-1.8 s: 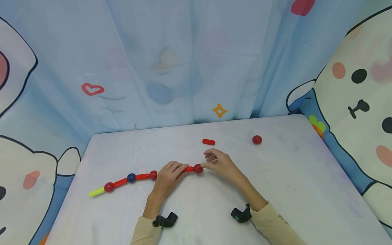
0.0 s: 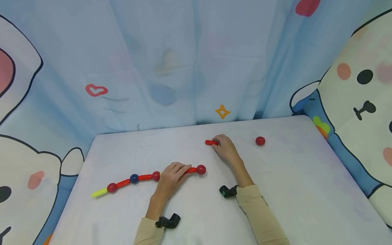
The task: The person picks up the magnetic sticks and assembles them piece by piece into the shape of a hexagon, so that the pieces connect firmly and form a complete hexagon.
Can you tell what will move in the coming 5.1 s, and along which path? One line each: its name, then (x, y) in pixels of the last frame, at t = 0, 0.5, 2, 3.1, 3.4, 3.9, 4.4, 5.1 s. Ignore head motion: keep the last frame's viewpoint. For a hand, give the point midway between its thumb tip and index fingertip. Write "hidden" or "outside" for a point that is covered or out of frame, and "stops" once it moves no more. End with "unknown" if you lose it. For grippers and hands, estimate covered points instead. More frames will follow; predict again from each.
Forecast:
red magnetic stick: (211, 142) (219, 145) (210, 164) (207, 162) (206, 162) stops
red magnetic ball: (260, 141) (260, 141) (260, 141) (260, 141) (260, 141) (260, 141) (259, 142) (219, 155)
right hand: (223, 142) (228, 144) (220, 163) (239, 146) (252, 141) (268, 138) (266, 140) (228, 154)

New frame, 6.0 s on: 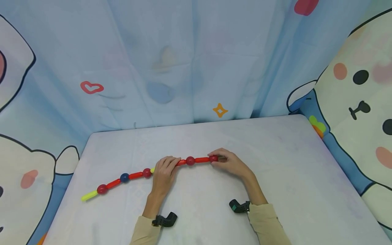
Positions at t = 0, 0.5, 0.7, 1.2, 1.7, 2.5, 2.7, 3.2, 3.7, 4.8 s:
chain of magnetic sticks and balls: (147, 173) (161, 169) (152, 171) (164, 159) (175, 155) (176, 152) (176, 150) (177, 146) (179, 142) (176, 138)
red magnetic stick: (202, 160) (204, 160) (208, 159) (219, 151) (228, 148) (228, 149) (229, 149) (226, 152) (221, 157) (211, 163)
red magnetic ball: (214, 159) (215, 158) (219, 157) (230, 150) (239, 148) (240, 149) (239, 150) (236, 154) hidden (217, 175)
left hand: (192, 161) (178, 162) (153, 168) (149, 166) (153, 163) (158, 161) (161, 162) (167, 162) (169, 162) (181, 171)
right hand: (220, 159) (222, 158) (226, 157) (236, 149) (244, 146) (244, 148) (244, 148) (241, 154) (235, 161) (222, 164)

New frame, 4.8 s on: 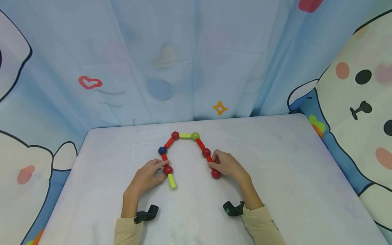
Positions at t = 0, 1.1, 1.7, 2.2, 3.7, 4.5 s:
red magnetic ball: (216, 173) (209, 169) (207, 168) (206, 167) (204, 166) (202, 167)
left hand: (180, 169) (192, 174) (192, 169) (196, 167) (200, 167) (190, 158)

